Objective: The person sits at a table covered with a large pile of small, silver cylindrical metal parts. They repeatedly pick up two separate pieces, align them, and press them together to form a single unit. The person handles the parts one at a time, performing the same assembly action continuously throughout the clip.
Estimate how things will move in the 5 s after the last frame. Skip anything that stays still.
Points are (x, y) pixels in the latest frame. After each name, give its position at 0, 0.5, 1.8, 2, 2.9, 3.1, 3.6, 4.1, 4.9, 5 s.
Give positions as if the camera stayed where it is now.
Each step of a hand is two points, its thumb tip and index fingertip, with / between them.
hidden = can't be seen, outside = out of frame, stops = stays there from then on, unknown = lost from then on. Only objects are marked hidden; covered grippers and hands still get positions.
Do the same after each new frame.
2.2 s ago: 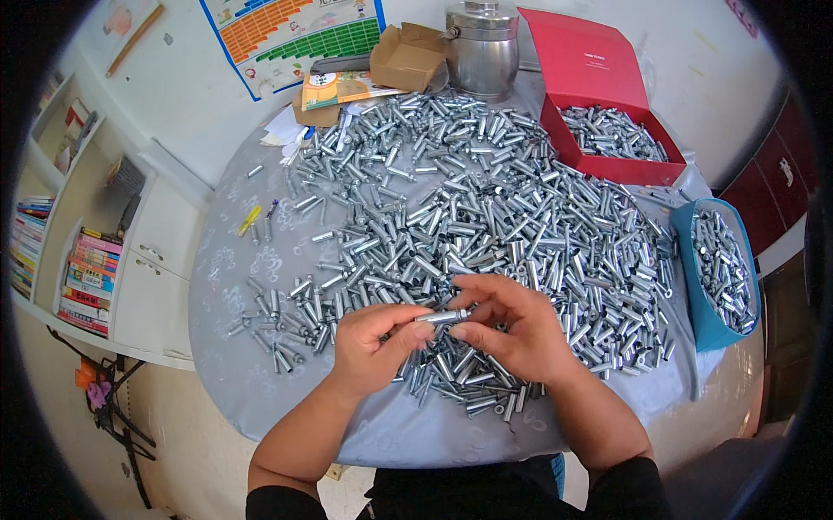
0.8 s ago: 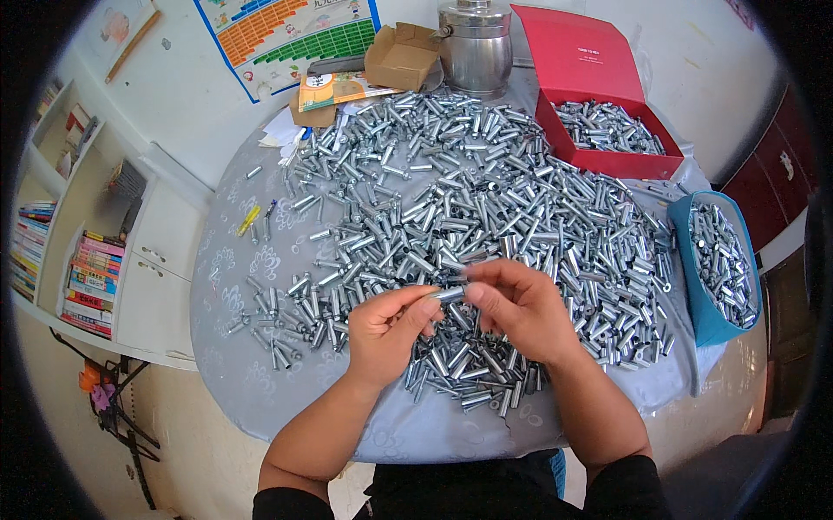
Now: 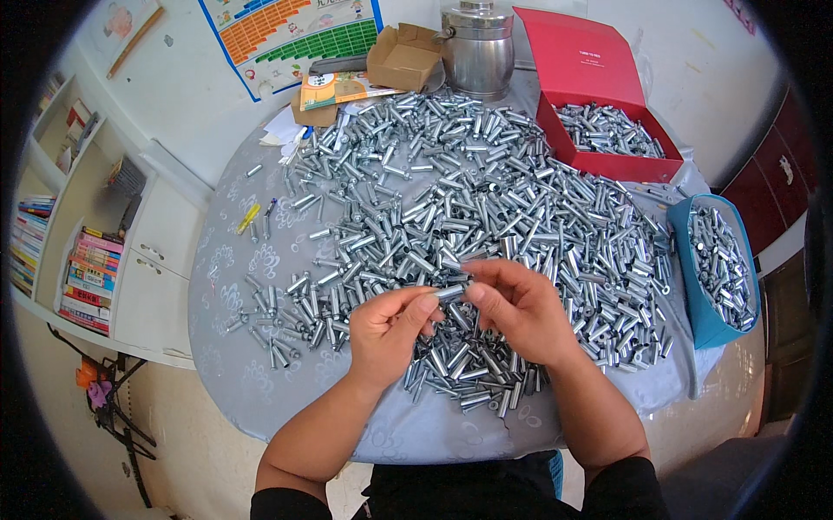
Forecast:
silver metal sleeve anchor bolt: hidden hidden hidden hidden (422, 267) (422, 275) (452, 300) stops
left hand: (428, 299)/(435, 290) (425, 297)/(433, 291) (435, 307)/(435, 291) (429, 300)/(427, 289) (410, 278)/(417, 255) (411, 284)/(412, 269) (438, 311)/(439, 296) (424, 299)/(433, 291) stops
right hand: (472, 292)/(466, 279) (472, 293)/(467, 280) (469, 302)/(467, 285) (485, 280)/(483, 271) (543, 239)/(546, 222) (508, 257)/(505, 246) (472, 292)/(470, 294) (465, 300)/(467, 280) (465, 301)/(461, 289) (464, 299)/(461, 287)

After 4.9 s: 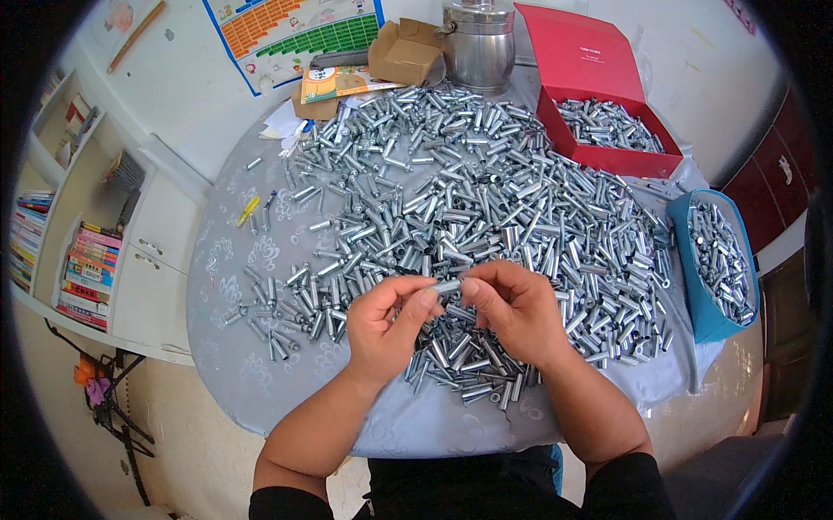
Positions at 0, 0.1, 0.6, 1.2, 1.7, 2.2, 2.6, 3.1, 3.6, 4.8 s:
left hand: (428, 294)/(432, 282) (429, 295)/(434, 284) (425, 292)/(432, 283) (428, 296)/(434, 278) (425, 294)/(430, 277) (430, 295)/(435, 276) (426, 291)/(433, 277) (427, 291)/(433, 276) (414, 280)/(416, 312) (418, 283)/(427, 301)
right hand: (467, 291)/(463, 279) (467, 289)/(463, 277) (466, 287)/(461, 276) (470, 283)/(466, 292) (470, 290)/(464, 277) (468, 287)/(464, 275) (469, 284)/(464, 273) (470, 289)/(466, 278) (472, 300)/(467, 284) (479, 281)/(478, 254)

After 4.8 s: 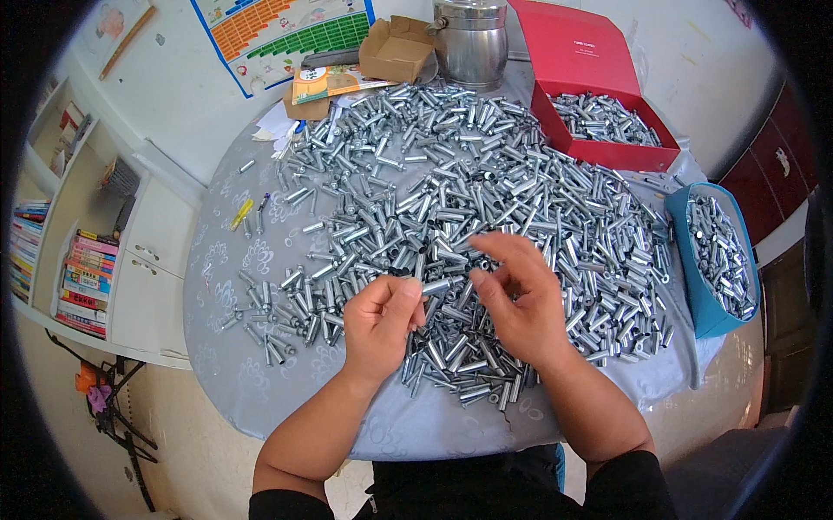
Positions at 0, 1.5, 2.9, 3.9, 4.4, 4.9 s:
silver metal sleeve anchor bolt: hidden hidden (387, 272) (442, 293) (444, 288) (441, 284)
left hand: (412, 284)/(422, 302) (423, 292)/(423, 279) (390, 283)/(389, 266) (428, 302)/(431, 289) (418, 293)/(427, 290) (418, 290)/(425, 284)
right hand: (474, 281)/(473, 254) (497, 255)/(497, 239) (502, 255)/(493, 245) (467, 285)/(465, 289) (460, 294)/(457, 261) (462, 294)/(461, 274)

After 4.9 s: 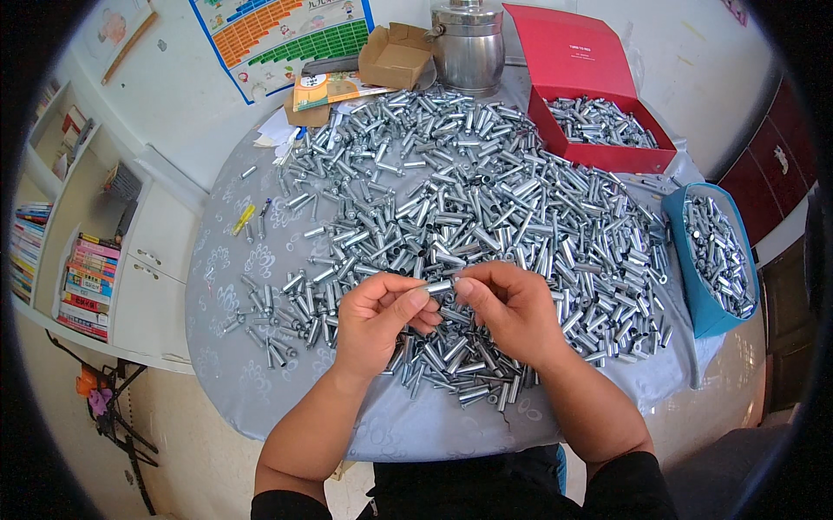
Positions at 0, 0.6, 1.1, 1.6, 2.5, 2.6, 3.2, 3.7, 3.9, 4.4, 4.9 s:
small silver hex nut: hidden hidden hidden (458, 280) (482, 277) (474, 269) hidden hidden hidden hidden hidden
right hand: (459, 296)/(459, 277) (457, 300)/(455, 275) (459, 294)/(457, 275) (456, 294)/(455, 275) (462, 297)/(464, 267) (469, 287)/(472, 258) (453, 304)/(453, 288) (460, 294)/(457, 279) (473, 276)/(469, 276) (528, 251)/(534, 218) (510, 252)/(508, 237)

